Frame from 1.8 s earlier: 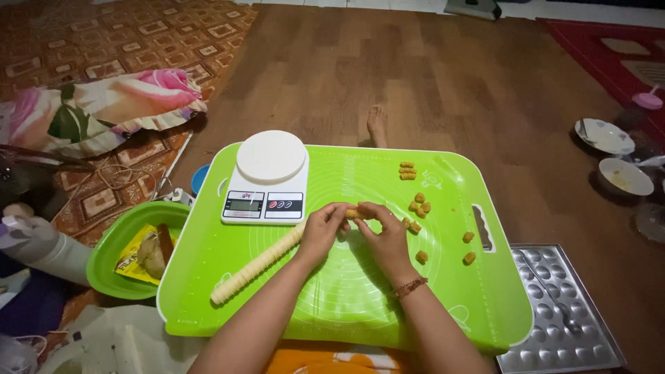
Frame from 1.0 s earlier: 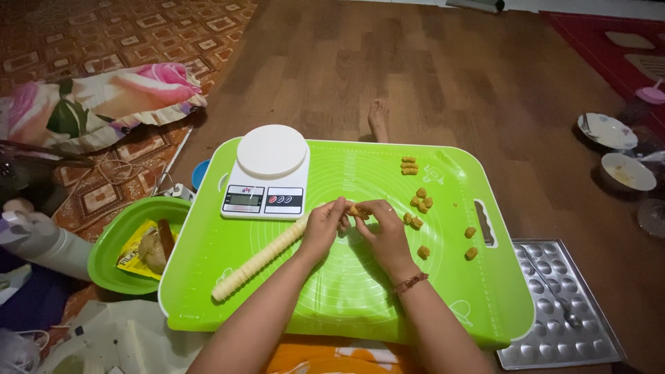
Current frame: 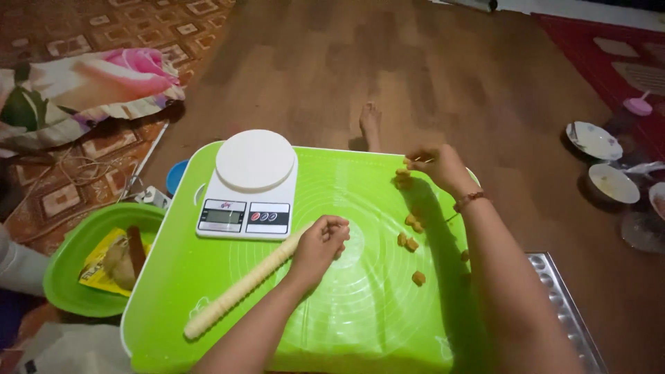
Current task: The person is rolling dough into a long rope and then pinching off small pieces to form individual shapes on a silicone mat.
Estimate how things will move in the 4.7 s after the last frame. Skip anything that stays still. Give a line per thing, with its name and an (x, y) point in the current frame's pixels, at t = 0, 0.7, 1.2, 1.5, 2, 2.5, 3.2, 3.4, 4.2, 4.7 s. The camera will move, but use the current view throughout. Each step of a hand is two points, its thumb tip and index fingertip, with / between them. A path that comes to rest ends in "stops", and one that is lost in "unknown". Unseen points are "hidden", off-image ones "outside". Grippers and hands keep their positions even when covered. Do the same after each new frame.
ridged cream rolling pin: (250, 279) (250, 279) (250, 279) (250, 279) (250, 279) (250, 279) (250, 279) (250, 279) (261, 265) (236, 249)
small orange dough piece: (408, 162) (399, 153) (407, 171) stops
left hand: (345, 230)/(347, 226) (328, 215)/(347, 222) (334, 210)/(349, 216) (341, 211)/(353, 216) (350, 238)/(360, 223) (319, 224)/(321, 200) (338, 243)/(325, 202) (337, 227)/(319, 182) (258, 293)/(242, 265) (219, 307)/(208, 294)
right hand: (412, 169)/(409, 159) (401, 147)/(402, 159) (407, 146)/(406, 157) (437, 180)/(434, 174) (359, 287)/(360, 255) (382, 252)/(361, 181) (413, 245)/(378, 174) (397, 303)/(368, 204) (355, 248)/(356, 212) (326, 248)/(325, 222)

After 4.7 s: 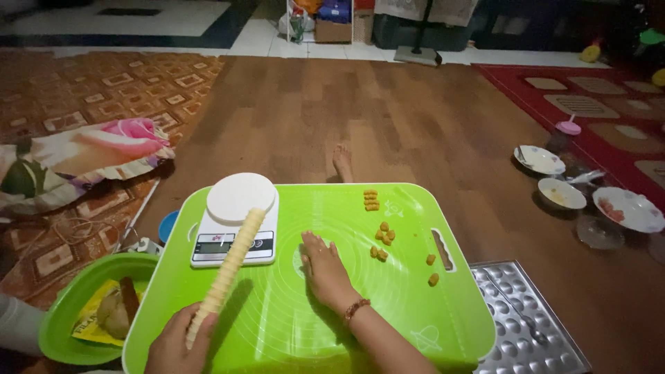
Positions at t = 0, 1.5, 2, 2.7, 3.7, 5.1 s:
ridged cream rolling pin: (226, 275) (258, 294) (261, 283) (251, 278) (274, 274) (280, 295)
left hand: (211, 323)/(200, 314) (229, 337)/(238, 329) (229, 328)/(237, 321) (236, 308)/(229, 300) (273, 275)/(272, 262) (279, 307)/(277, 290)
right hand: (305, 259)/(304, 237) (293, 249)/(302, 214) (279, 252)/(293, 214) (315, 219)/(311, 209) (326, 260)/(319, 246) (334, 279)/(330, 275)

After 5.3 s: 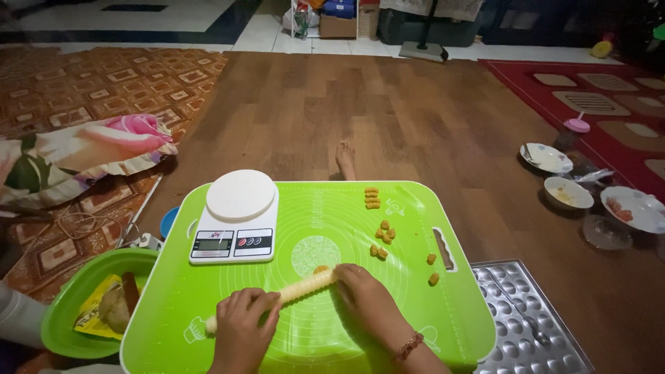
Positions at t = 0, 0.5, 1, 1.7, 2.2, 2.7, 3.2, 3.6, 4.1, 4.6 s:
ridged cream rolling pin: (279, 297) (280, 307) (285, 312) (285, 313) (285, 313) (279, 312) (278, 310) (277, 299) (273, 285) (269, 267)
left hand: (277, 310)/(277, 297) (277, 314)/(277, 305) (280, 318)/(281, 309) (293, 322)/(286, 303) (292, 322)/(286, 303) (291, 317)/(283, 297) (292, 311)/(285, 294) (285, 292)/(276, 290) (271, 265)/(265, 248) (292, 270)/(294, 266)
right hand: (334, 285)/(329, 283) (335, 300)/(337, 300) (344, 310)/(340, 296) (342, 307)/(341, 300) (343, 309)/(340, 301) (339, 304)/(336, 296) (337, 301)/(332, 284) (330, 281)/(320, 272) (325, 255)/(317, 246) (341, 230)/(340, 227)

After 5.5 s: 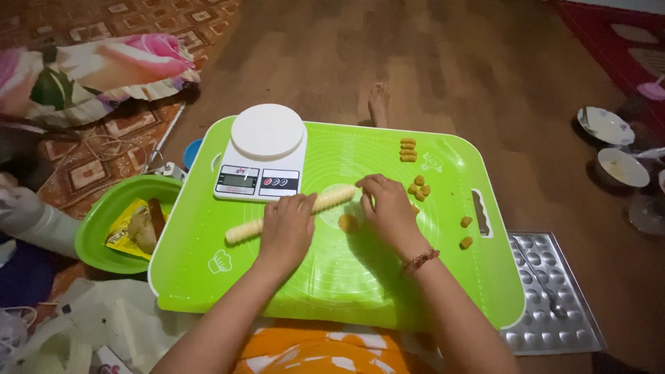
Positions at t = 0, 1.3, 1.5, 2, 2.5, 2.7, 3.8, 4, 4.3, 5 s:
ridged cream rolling pin: (292, 213) (274, 223) stops
small orange dough piece: (347, 222) hidden hidden hidden hidden hidden (373, 221) (370, 216) (370, 220) (379, 217)
left hand: (309, 218)/(316, 198) (295, 217)/(293, 198) (296, 218)/(294, 197) (297, 217)/(294, 197) (297, 218)/(294, 198) (296, 217)/(294, 198) (363, 222)/(367, 214) (364, 219)/(366, 213) (361, 224)/(364, 210) (375, 224)/(370, 205)
right hand: (365, 196)/(357, 189) (336, 225)/(335, 213) (342, 224)/(340, 227) (347, 224)/(345, 227) (345, 219)/(340, 220) (346, 219)/(345, 221) (396, 223)/(390, 212) (385, 231)/(389, 212) (383, 234)/(388, 220) (388, 227)/(393, 208)

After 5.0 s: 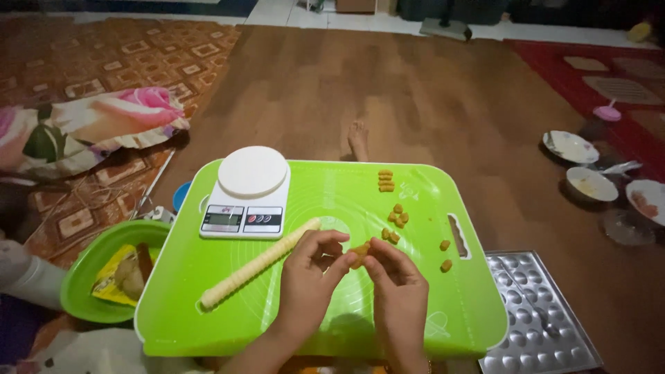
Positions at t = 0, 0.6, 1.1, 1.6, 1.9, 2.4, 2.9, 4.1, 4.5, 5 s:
small orange dough piece: (359, 253) (358, 252) (362, 254) (363, 254) (364, 252) (359, 252) (350, 258) (345, 259) (355, 261) (355, 255)
left hand: (354, 261)/(348, 243) (358, 268)/(352, 248) (357, 266)/(359, 252) (364, 277)/(358, 254) (359, 271)/(356, 255) (357, 266)/(356, 246) (345, 260)/(353, 247) (351, 274)/(347, 260) (344, 265)/(344, 247) (324, 253)/(338, 243)
right hand: (368, 263)/(372, 244) (365, 262)/(366, 247) (370, 260)/(368, 247) (370, 263)/(374, 245) (369, 264)/(373, 247) (360, 267)/(368, 248) (351, 276)/(360, 260) (346, 279)/(351, 256) (347, 276)/(355, 250) (350, 267)/(359, 240)

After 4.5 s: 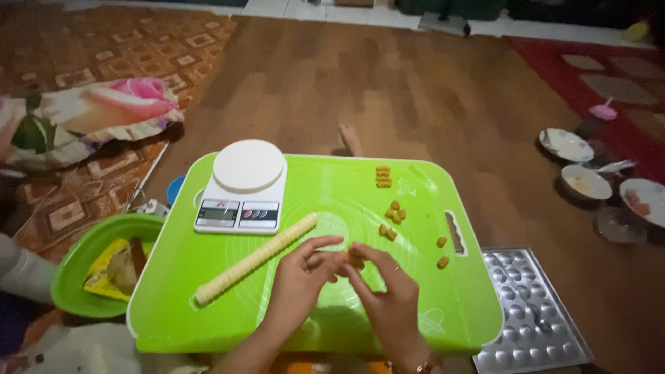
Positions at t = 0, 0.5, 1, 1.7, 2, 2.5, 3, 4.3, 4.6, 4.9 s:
small orange dough piece: (353, 257) (353, 250) (388, 178) (379, 183) (379, 181) (384, 188) stops
left hand: (342, 260)/(342, 242) (322, 248)/(336, 238) (317, 265)/(321, 252) (313, 268)/(321, 262) (314, 268)/(322, 262) (314, 273)/(322, 268) (320, 261)/(324, 246) (329, 230)/(300, 197) (352, 254)/(365, 221) (372, 238)/(367, 201)
right hand: (345, 271)/(353, 245) (348, 263)/(358, 236) (388, 186)/(385, 174) (395, 176)/(394, 167) (383, 186)/(377, 181) (399, 185)/(395, 181) (394, 194)/(390, 185) (382, 244)/(365, 182) (403, 237)/(394, 219) (424, 276)/(416, 256)

